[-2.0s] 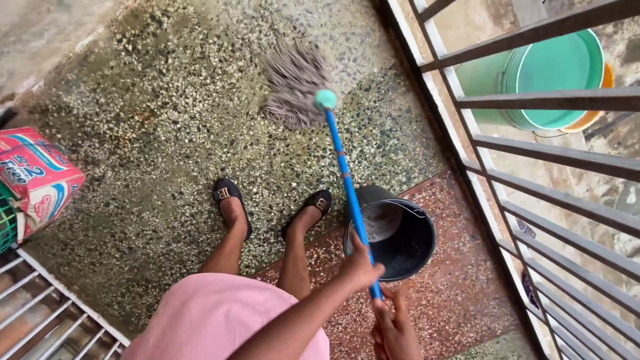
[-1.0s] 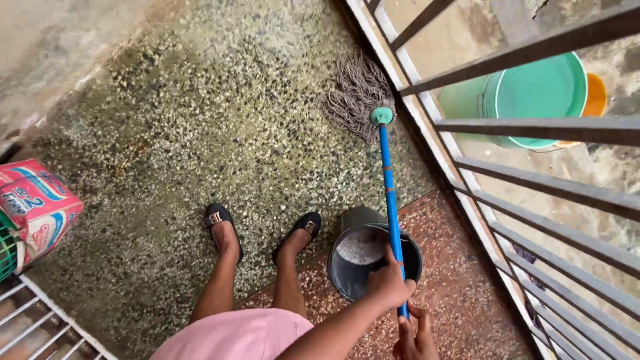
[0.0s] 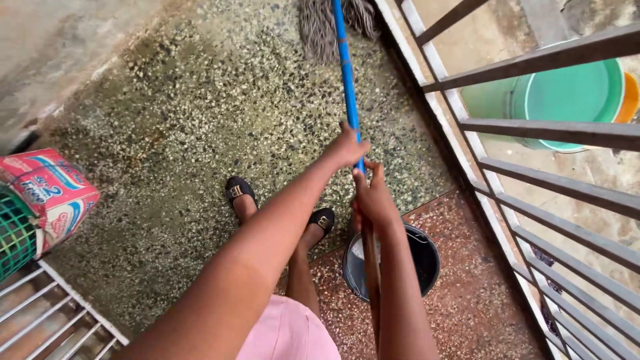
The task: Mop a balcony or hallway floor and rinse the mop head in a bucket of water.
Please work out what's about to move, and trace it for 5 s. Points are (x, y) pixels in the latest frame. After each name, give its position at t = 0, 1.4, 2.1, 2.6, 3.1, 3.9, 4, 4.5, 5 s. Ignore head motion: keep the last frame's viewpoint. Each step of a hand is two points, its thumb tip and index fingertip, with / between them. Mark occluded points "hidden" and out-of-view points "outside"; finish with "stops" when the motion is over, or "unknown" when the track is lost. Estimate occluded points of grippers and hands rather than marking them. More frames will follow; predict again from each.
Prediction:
string mop with blue and wooden handle: (347, 70) outside (329, 124) (221, 48) (259, 149) (160, 156) (145, 152) (135, 139) (77, 140)
left hand: (365, 145)/(348, 129) (330, 66)/(311, 56) (364, 208)/(341, 188) (283, 127)/(268, 121) (296, 222)/(282, 213) (231, 209)/(221, 202) (216, 211)/(199, 201) (213, 179)/(200, 188) (165, 150)/(156, 161)
right hand: (353, 173)/(362, 169) (305, 82)/(313, 81) (363, 242)/(364, 234) (243, 154)/(255, 144) (298, 264)/(304, 251) (205, 247)/(218, 224) (191, 244)/(201, 222) (187, 209)/(197, 190) (124, 173)/(135, 160)

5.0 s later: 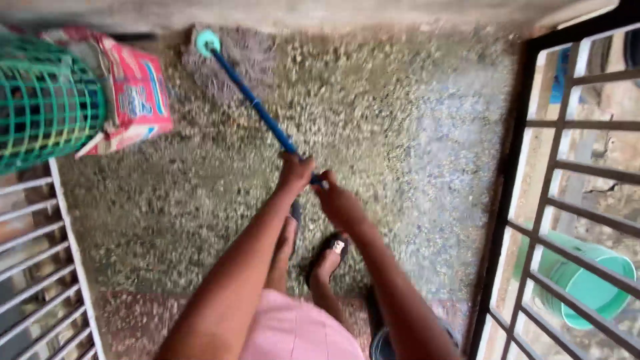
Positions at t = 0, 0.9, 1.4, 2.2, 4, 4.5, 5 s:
string mop with blue and wooden handle: (262, 112) (209, 134) (324, 212) (412, 213) (437, 233) (479, 191) (368, 233)
left hand: (314, 160)/(288, 156) (273, 195)/(244, 187) (363, 307)/(341, 287) (430, 309)/(409, 282) (456, 330)/(434, 306) (470, 282)/(450, 257) (393, 327)/(372, 306)
right hand: (315, 188)/(320, 176) (253, 228)/(265, 215) (347, 325)/(358, 307) (422, 343)/(428, 330) unknown

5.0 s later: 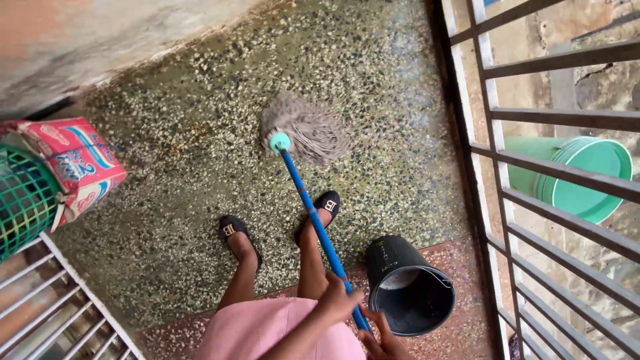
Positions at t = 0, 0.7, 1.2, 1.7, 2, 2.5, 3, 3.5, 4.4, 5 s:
string mop with blue and wooden handle: (312, 212) (329, 153) (269, 188) (271, 158) (245, 233) (164, 197) (148, 167) (202, 139) stops
left hand: (360, 291)/(340, 277) (365, 232)/(342, 215) (323, 256)/(305, 245) (331, 228)/(311, 214) (297, 302)/(283, 288) (237, 235)/(223, 233) (203, 201)/(207, 200) (216, 211)/(213, 205) (238, 178)/(245, 174) (196, 254)/(198, 251)
right hand: (361, 332)/(363, 312) (344, 278)/(352, 262) (305, 299)/(310, 287) (299, 279)/(311, 260) (304, 350)/(311, 330) (190, 286)/(202, 270) (217, 218)/(230, 213) (287, 162)/(292, 160) (237, 153)/(242, 158) (305, 239)/(314, 230)

